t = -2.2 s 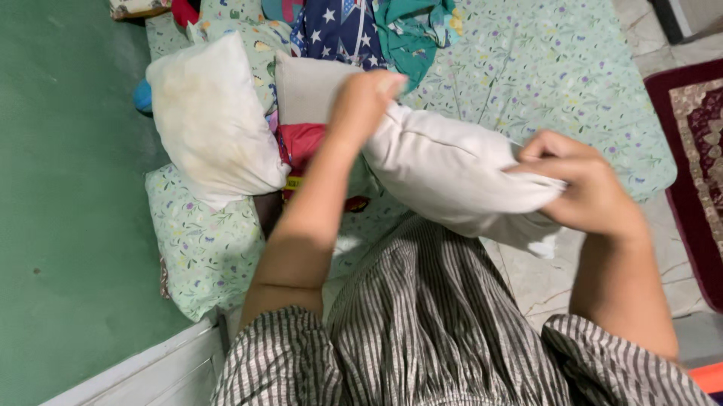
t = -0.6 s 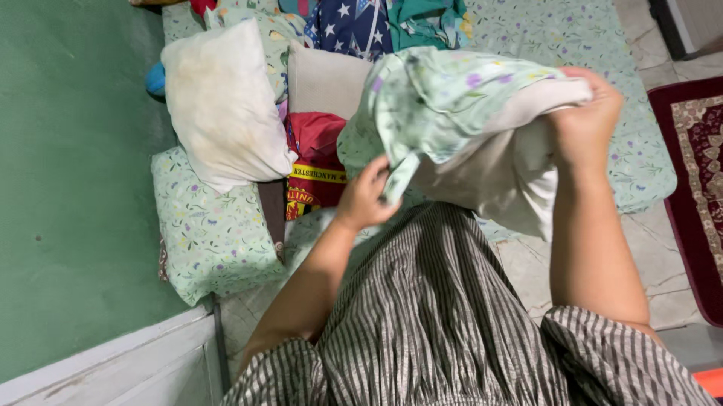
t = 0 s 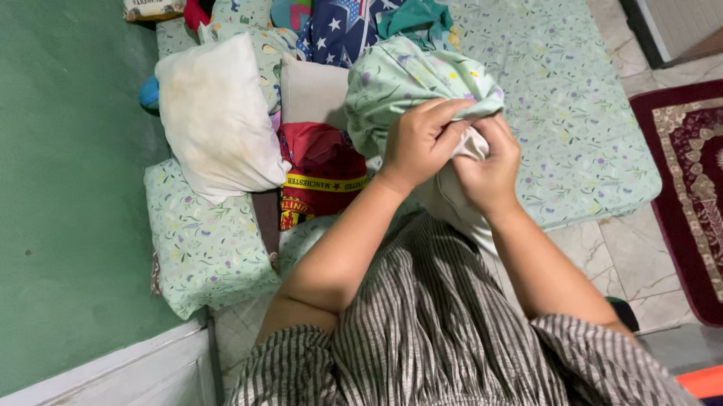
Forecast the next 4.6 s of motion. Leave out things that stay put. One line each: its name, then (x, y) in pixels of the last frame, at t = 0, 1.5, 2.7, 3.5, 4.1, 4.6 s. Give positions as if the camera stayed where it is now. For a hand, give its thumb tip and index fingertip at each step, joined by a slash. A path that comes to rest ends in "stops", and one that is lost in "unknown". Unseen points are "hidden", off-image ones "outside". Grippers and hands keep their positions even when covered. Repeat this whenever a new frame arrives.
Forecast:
white pillow: (458, 180) (416, 174) (450, 346) (468, 291) (510, 312) (598, 323)
green floral pillowcase: (412, 85) (379, 67) (465, 177) (467, 205) (544, 240) (630, 262)
left hand: (460, 119)/(470, 100) (398, 131)/(372, 96) (451, 317)/(439, 284) (392, 270)/(373, 279) (490, 306)/(473, 280) (590, 272)/(570, 276)
right hand: (457, 143)/(466, 124) (487, 104)/(478, 82) (445, 115)/(425, 100) (536, 191)/(525, 183) (584, 238)/(563, 230) (673, 280)/(662, 265)

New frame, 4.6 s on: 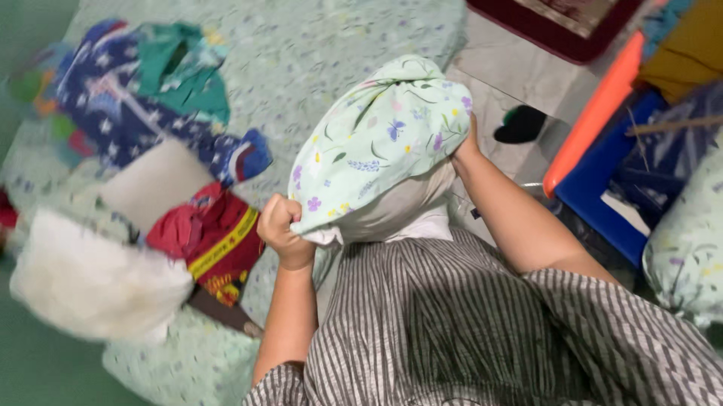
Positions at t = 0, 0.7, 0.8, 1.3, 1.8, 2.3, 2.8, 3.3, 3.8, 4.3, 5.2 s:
white pillow: (401, 203) (440, 32) (474, 13) outside outside outside outside outside outside outside outside
green floral pillowcase: (378, 141) outside outside outside outside outside outside outside outside outside outside
left hand: (310, 203)/(296, 221) outside outside outside outside outside outside outside outside outside outside
right hand: (451, 106)/(439, 101) (540, 1)/outside (581, 0)/outside outside outside outside outside outside outside outside outside

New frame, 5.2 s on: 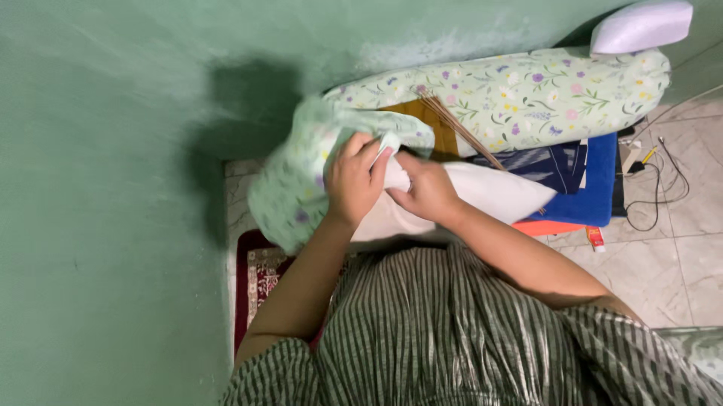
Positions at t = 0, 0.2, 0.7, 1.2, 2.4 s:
white pillow: (441, 197) (468, 200) (489, 196) (516, 198) (487, 185)
green floral pillowcase: (311, 164) (313, 122) (409, 74) (503, 65) (471, 82)
left hand: (388, 151)/(384, 146) (418, 155)/(408, 153) (435, 168)/(435, 152) (390, 160)/(399, 153) (465, 145)/(466, 122)
right hand: (389, 190)/(393, 156) (399, 166)/(404, 148) (453, 131)/(464, 94) (639, 80)/(638, 60) (461, 169)/(479, 142)

